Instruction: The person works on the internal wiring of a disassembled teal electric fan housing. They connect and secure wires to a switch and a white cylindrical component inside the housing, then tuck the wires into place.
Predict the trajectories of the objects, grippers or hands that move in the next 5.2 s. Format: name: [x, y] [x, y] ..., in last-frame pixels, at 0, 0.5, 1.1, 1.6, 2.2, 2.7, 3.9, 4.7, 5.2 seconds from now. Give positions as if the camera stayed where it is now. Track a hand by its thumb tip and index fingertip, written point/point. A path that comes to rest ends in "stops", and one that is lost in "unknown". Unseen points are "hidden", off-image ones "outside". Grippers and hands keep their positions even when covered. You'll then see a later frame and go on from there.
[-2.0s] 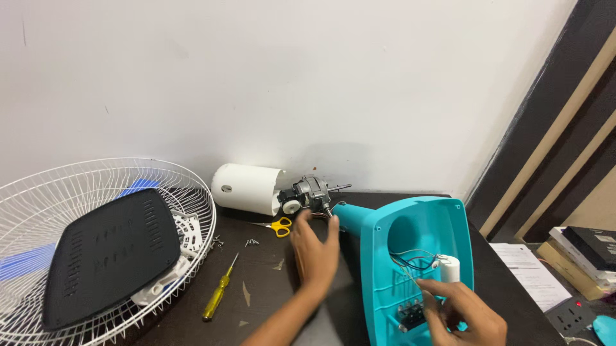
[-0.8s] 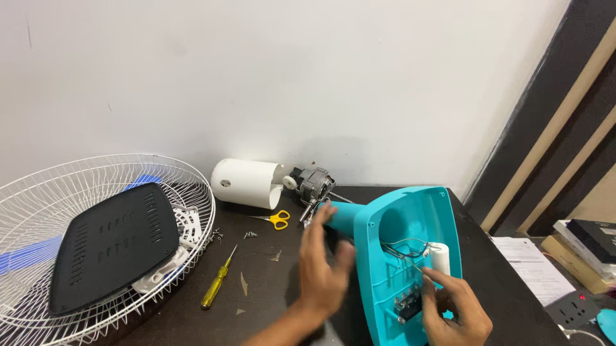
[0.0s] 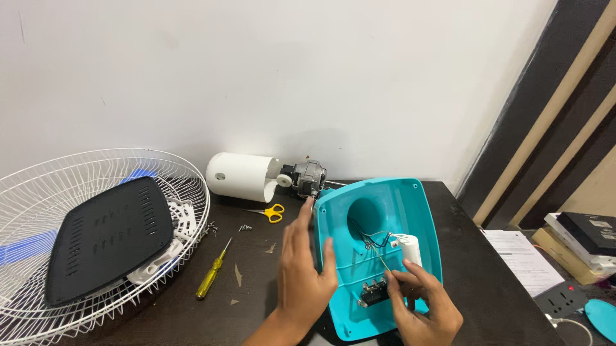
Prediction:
thin electrical wire: [381, 259] [388, 261] [399, 258] [393, 259] [375, 253] [377, 254] [386, 261] stops
left hand: [332, 241]/[310, 201] [379, 261]/[375, 239] [381, 289]/[384, 280] [369, 281]/[380, 269] [365, 276]/[374, 269] [367, 278]/[378, 265] [371, 277]/[376, 274] stops
right hand: [389, 279]/[408, 260] [396, 275]/[414, 256] [405, 270]/[420, 253] [399, 279]/[407, 261] [375, 279]/[382, 260] [383, 275]/[388, 266] [399, 271]/[401, 268] [386, 273]/[390, 273] [400, 272]/[397, 267]

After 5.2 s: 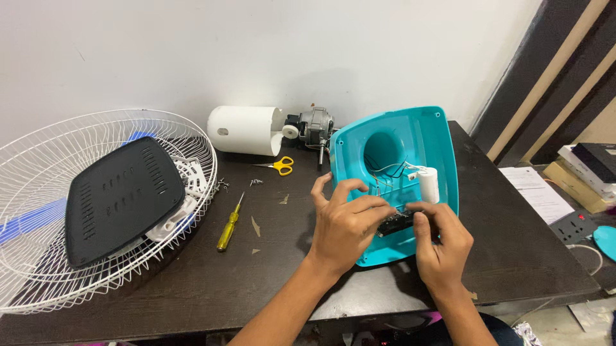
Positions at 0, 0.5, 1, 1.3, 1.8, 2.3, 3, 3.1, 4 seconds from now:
right hand: [415, 212]/[412, 208] [398, 214]/[402, 208] [404, 213]/[408, 215] [422, 208]/[424, 209] [393, 220]/[403, 205] [401, 216]/[419, 214] stops

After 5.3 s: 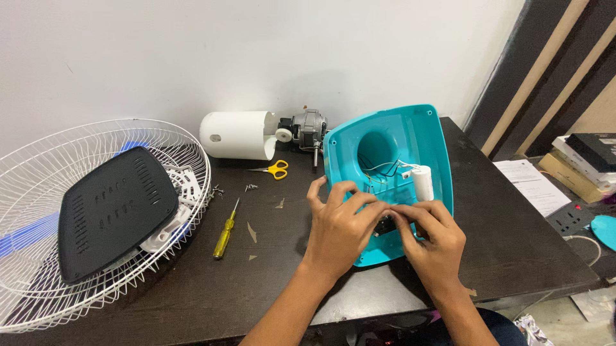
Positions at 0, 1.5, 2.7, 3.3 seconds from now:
thin electrical wire: [390, 197] [389, 189] [381, 184] [379, 182]
left hand: [385, 215]/[383, 206] [381, 215]/[386, 210] [398, 220]/[394, 212] [395, 221]/[390, 216]
right hand: [392, 215]/[395, 206] [447, 199]/[451, 186] [449, 198]/[445, 189] [450, 199]/[445, 188]

